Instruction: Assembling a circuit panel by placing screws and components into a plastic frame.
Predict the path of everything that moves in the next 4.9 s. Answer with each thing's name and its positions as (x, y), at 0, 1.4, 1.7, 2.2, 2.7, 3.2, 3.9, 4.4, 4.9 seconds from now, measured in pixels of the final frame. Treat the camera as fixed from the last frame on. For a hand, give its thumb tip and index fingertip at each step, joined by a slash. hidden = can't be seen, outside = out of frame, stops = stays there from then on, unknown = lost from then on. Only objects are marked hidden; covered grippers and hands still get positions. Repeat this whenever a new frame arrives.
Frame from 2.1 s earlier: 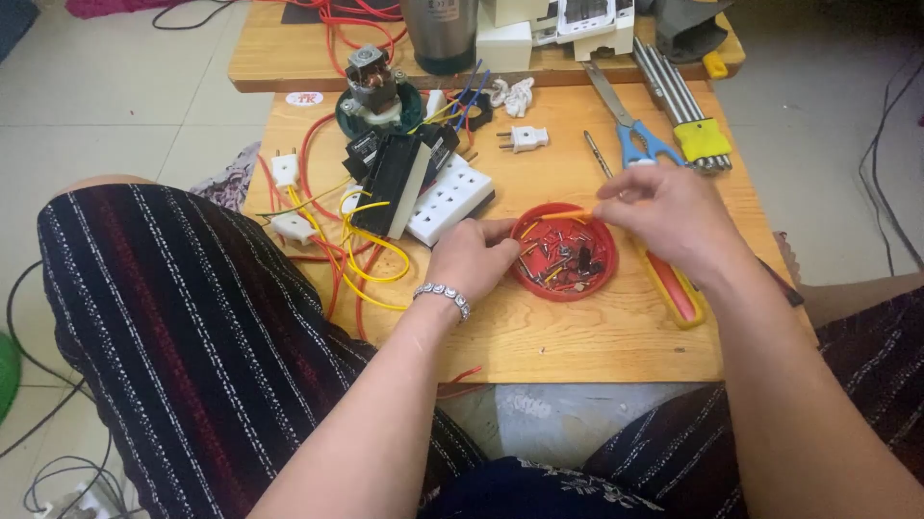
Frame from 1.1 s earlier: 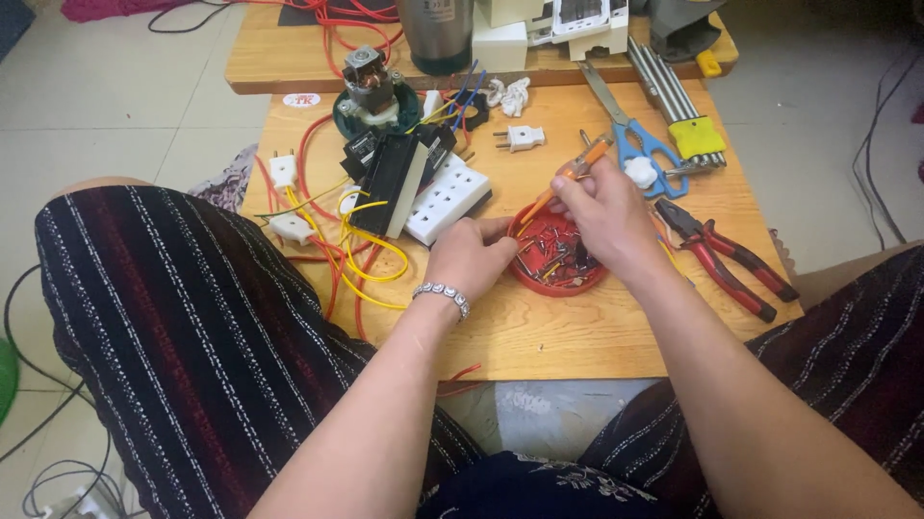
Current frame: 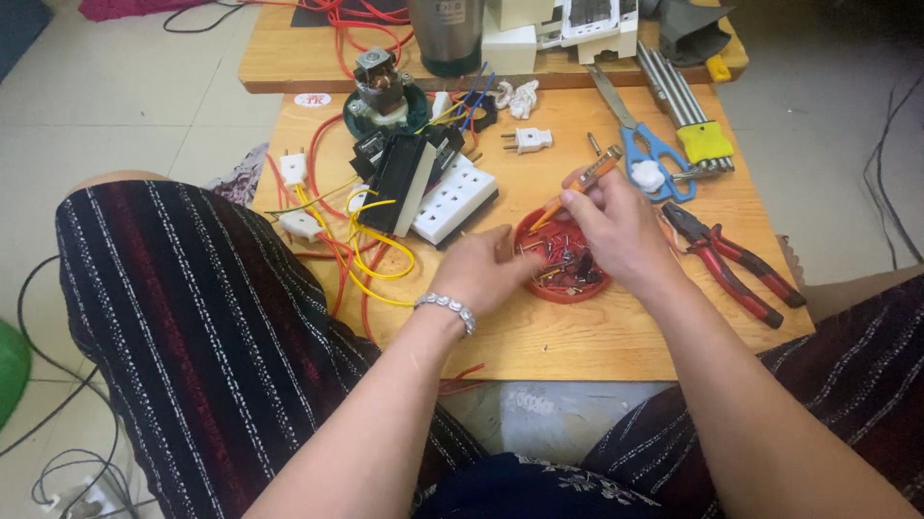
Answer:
red round dish of screws: (564, 255) (556, 255) (560, 252) (559, 248) (558, 249) (551, 238) stops
small orange screwdriver: (575, 189) (571, 187) (568, 192) (577, 182) (571, 187) (577, 182) (585, 184) (582, 186) (627, 164)
left hand: (543, 259)/(511, 231) (558, 284)/(507, 231) (533, 261)/(508, 219) (573, 273)/(505, 219) (564, 269)/(504, 213) (556, 273)/(497, 203) (544, 272)/(500, 210) (546, 271)/(501, 209) (559, 277)/(507, 214)
right hand: (567, 198)/(564, 190) (561, 194)/(564, 185) (552, 200)/(557, 191) (569, 191)/(571, 182) (562, 193)/(563, 184) (565, 192)/(565, 181) (575, 192)/(575, 183) (570, 191)/(569, 188) (617, 170)/(617, 161)

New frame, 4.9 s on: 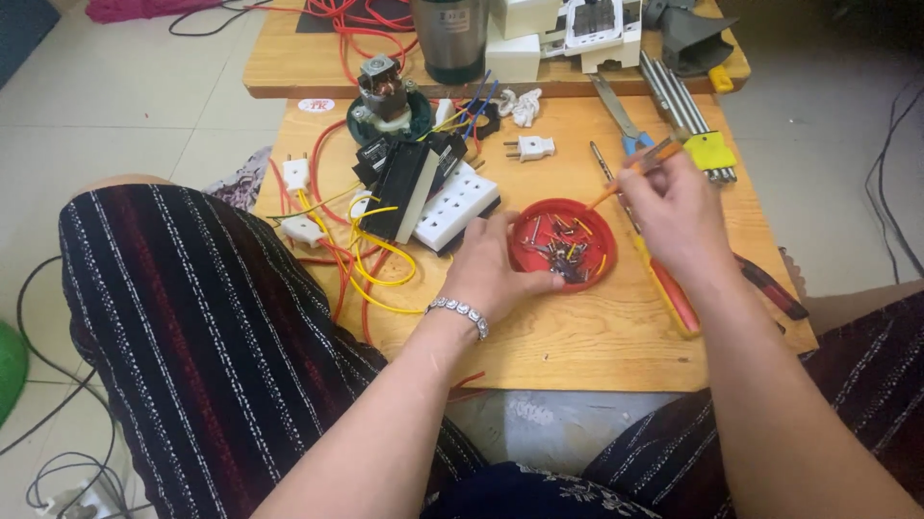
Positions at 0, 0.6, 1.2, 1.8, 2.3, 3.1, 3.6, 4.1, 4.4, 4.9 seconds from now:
red round dish of screws: (563, 245) (566, 256) (561, 247) (559, 248) (564, 245) (553, 237) (552, 236) (554, 238) (578, 242) (582, 239)
small orange screwdriver: (635, 172) (593, 192) (606, 178) (592, 195) (614, 188) (607, 189) (599, 191) (610, 185) (618, 186) (631, 184)
left hand: (565, 283)/(513, 219) (524, 261)/(507, 215) (530, 251)/(505, 216) (525, 241)/(507, 218) (539, 264)/(506, 223) (523, 256)/(498, 215) (528, 257)/(500, 215) (535, 260)/(503, 220) (543, 251)/(520, 223) (549, 253)/(530, 215)
right hand: (625, 177)/(626, 168) (589, 196)/(587, 182) (594, 185)/(593, 170) (575, 209)/(577, 193) (597, 200)/(602, 187) (593, 199)/(599, 182) (590, 201)/(592, 186) (598, 196)/(603, 183) (608, 194)/(605, 185) (618, 186)/(617, 180)

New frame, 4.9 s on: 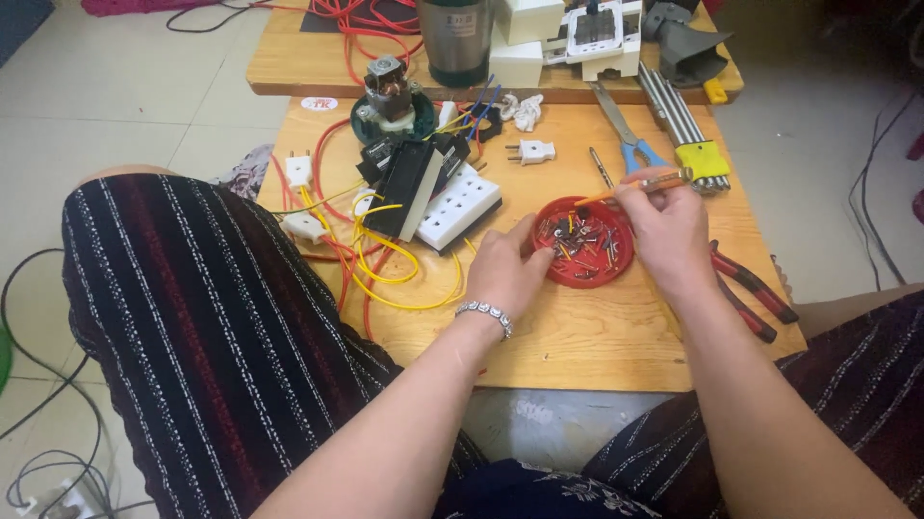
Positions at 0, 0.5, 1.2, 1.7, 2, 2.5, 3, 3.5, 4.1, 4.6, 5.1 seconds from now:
small orange screwdriver: (632, 189) (630, 188) (600, 195) (599, 200) (597, 205) (594, 205) (605, 198) (611, 197) (612, 194) (607, 195) (640, 182)
left hand: (551, 255)/(532, 218) (551, 253)/(532, 217) (552, 255)/(532, 218) (551, 254)/(532, 219) (552, 254)/(531, 216) (537, 269)/(533, 223) (567, 267)/(536, 215) (562, 271)/(536, 213) stops
right hand: (619, 191)/(619, 185) (614, 189)/(612, 181) (584, 204)/(581, 196) (590, 209)/(587, 196) (589, 219)/(579, 207) (582, 215)/(578, 207) (594, 201)/(593, 202) (603, 198)/(598, 206) (601, 196)/(606, 200) (594, 197)/(594, 200) (628, 184)/(630, 189)

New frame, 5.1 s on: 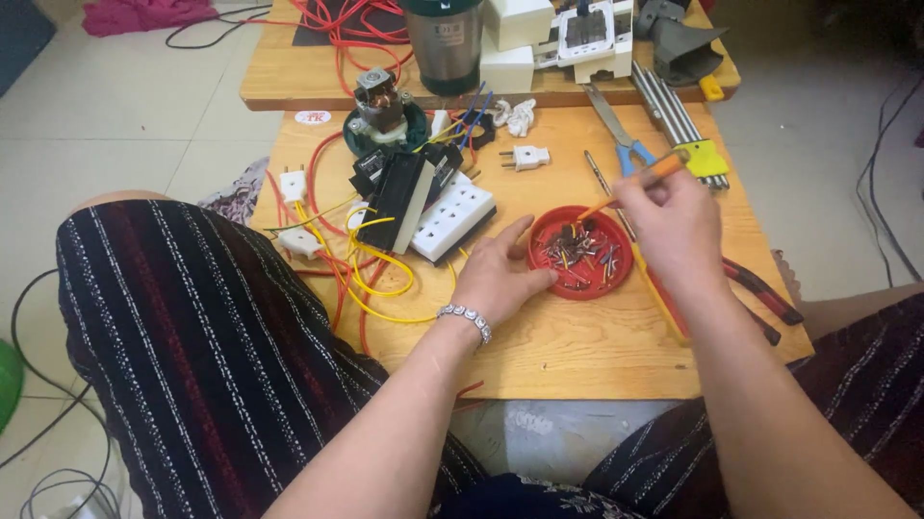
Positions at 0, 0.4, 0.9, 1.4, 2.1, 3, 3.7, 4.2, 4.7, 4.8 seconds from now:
small orange screwdriver: (632, 186) (637, 191) (643, 190) (632, 203) (649, 212) (661, 201) (645, 218) (641, 217) (646, 214) (641, 206)
left hand: (558, 281)/(530, 222) (560, 265)/(535, 252) (546, 268)/(534, 230) (532, 265)/(527, 230) stops
right hand: (620, 189)/(623, 193) (626, 190)/(626, 198) (630, 191)/(631, 193) (623, 207)/(621, 204) (645, 206)/(641, 215) (647, 195)/(658, 208) (636, 216)/(636, 228) (631, 215)/(635, 224) (634, 214)/(636, 226) (629, 206)/(631, 214)

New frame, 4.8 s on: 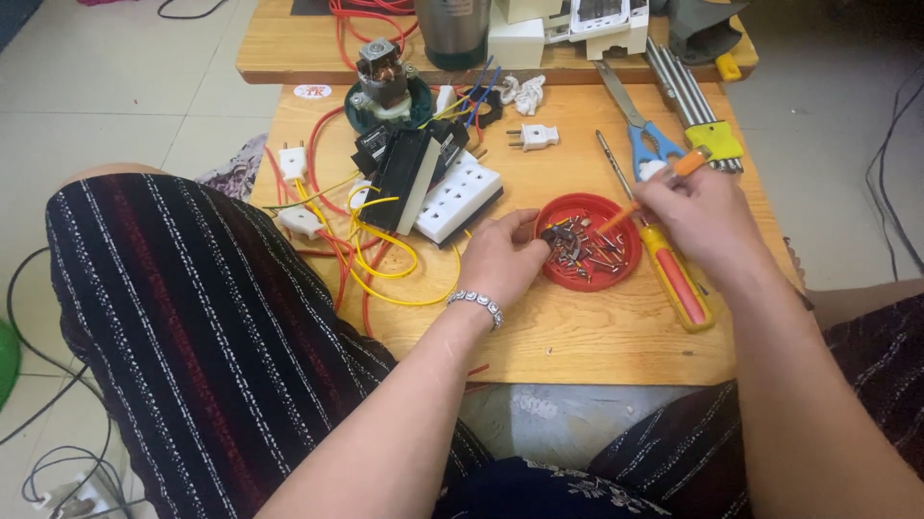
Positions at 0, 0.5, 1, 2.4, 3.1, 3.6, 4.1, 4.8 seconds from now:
small orange screwdriver: (654, 190) (632, 204) (659, 206) (627, 200) (615, 208) (631, 204) (638, 183) (624, 186)
right hand: (642, 190)/(643, 198) (621, 204)/(618, 212) (650, 204)/(646, 212) (612, 192)/(618, 195) (603, 203)/(605, 211) (625, 207)/(622, 214) (625, 187)/(627, 181) (605, 190)/(609, 182)

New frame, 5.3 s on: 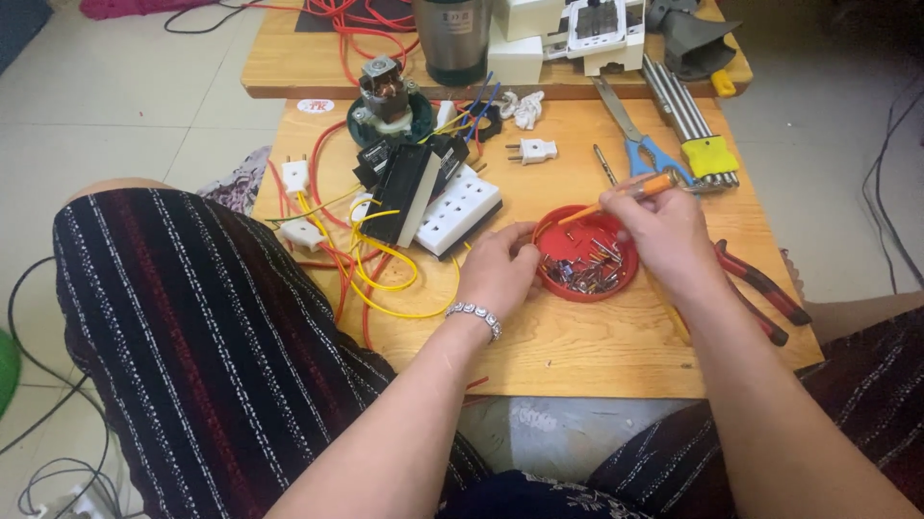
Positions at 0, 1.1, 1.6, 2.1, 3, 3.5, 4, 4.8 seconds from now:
small orange screwdriver: (618, 200) (599, 217) (650, 198) (629, 196) (666, 195) (667, 196) (659, 200) (622, 170)
left hand: (537, 254)/(543, 232) (534, 254)/(540, 232) (526, 254)/(534, 234) (535, 255)/(543, 235) (527, 252)/(533, 233) (526, 253)/(534, 233) (529, 255)/(536, 235) (537, 253)/(534, 216)
right hand: (602, 198)/(605, 197) (589, 210)/(589, 216) (639, 195)/(634, 204) (621, 207)/(621, 206) (652, 194)/(664, 199) (652, 194)/(665, 204) (647, 204)/(654, 212) (595, 181)/(604, 152)

